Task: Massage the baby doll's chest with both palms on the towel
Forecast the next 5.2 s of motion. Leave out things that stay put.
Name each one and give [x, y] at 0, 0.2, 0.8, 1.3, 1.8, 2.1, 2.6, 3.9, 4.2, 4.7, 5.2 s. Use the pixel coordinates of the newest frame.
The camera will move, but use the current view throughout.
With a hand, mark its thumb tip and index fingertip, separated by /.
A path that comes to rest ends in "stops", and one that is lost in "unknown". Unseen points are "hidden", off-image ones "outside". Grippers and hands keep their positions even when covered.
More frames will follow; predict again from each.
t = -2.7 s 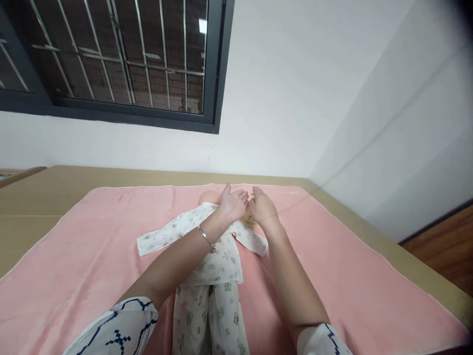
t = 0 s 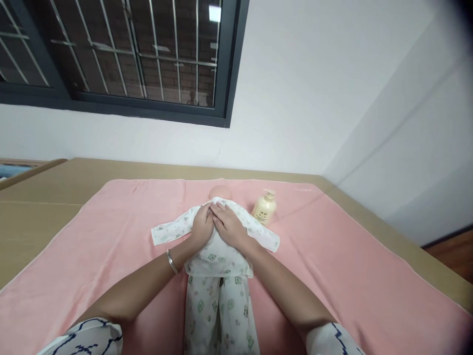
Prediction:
left hand: [212, 209]/[217, 203] [212, 213]/[212, 201] [209, 214]/[208, 200] [215, 213]/[214, 204] stops
right hand: [215, 217]/[208, 205] [221, 210]/[218, 201] [218, 216]/[221, 204] stops

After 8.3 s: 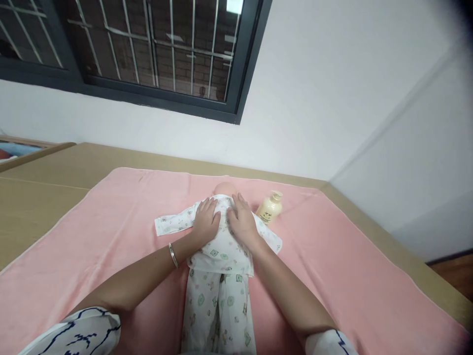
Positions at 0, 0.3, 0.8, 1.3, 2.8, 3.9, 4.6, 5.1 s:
left hand: [218, 212]/[219, 200] [217, 211]/[218, 200] [230, 206]/[235, 195] [252, 175]/[257, 171] [231, 208]/[252, 205] [205, 196]/[206, 175] [214, 205]/[217, 198] [218, 209]/[219, 200]
right hand: [229, 208]/[230, 195] [226, 211]/[225, 197] [234, 202]/[226, 200] [223, 215]/[220, 205] [226, 237]/[236, 200] [219, 268]/[218, 223] [225, 211]/[229, 200] [227, 211]/[233, 201]

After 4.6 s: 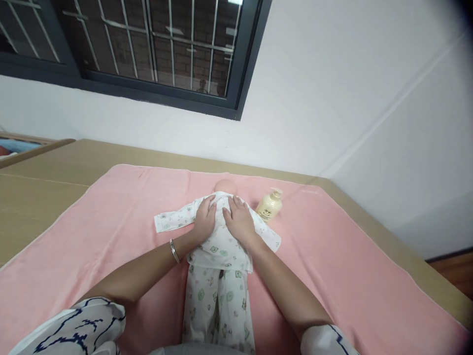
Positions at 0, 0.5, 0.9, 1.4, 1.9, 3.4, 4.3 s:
left hand: [214, 202]/[217, 195] [218, 207]/[219, 198] [222, 212]/[224, 203] [224, 213]/[226, 204] [220, 210]/[221, 199] [220, 211]/[222, 201] [220, 210]/[219, 198]

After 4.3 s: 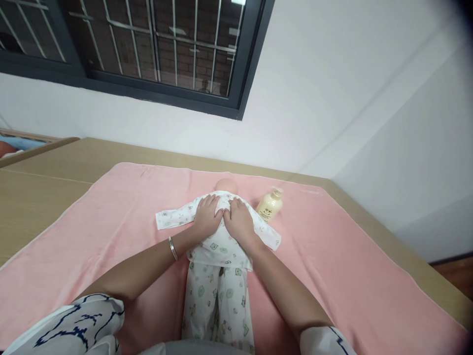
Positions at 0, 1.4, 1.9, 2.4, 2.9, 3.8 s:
left hand: [220, 208]/[220, 196] [218, 209]/[219, 197] [215, 205]/[217, 196] [216, 206]/[219, 197] [235, 219]/[236, 205] [238, 178]/[251, 186]
right hand: [227, 208]/[229, 200] [225, 211]/[227, 202] [224, 209]/[223, 199] [228, 206]/[229, 193] [250, 196]/[249, 181] [268, 192]/[269, 192]

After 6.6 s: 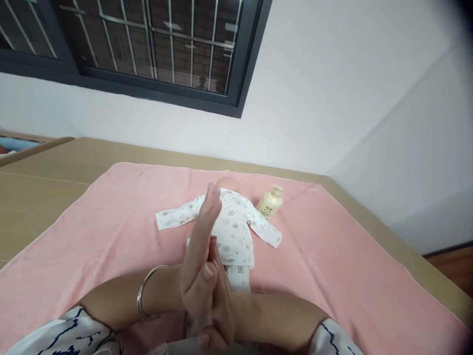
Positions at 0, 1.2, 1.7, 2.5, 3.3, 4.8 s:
left hand: [207, 265]/[210, 208] [216, 201]/[220, 194] [216, 200]/[221, 195] [221, 205]/[220, 195] [226, 212]/[225, 202] [226, 212]/[224, 203]
right hand: [173, 322]/[206, 260] [227, 204]/[229, 194] [227, 205]/[230, 195] [227, 213]/[229, 205] [231, 204]/[234, 198] [230, 203]/[232, 197]

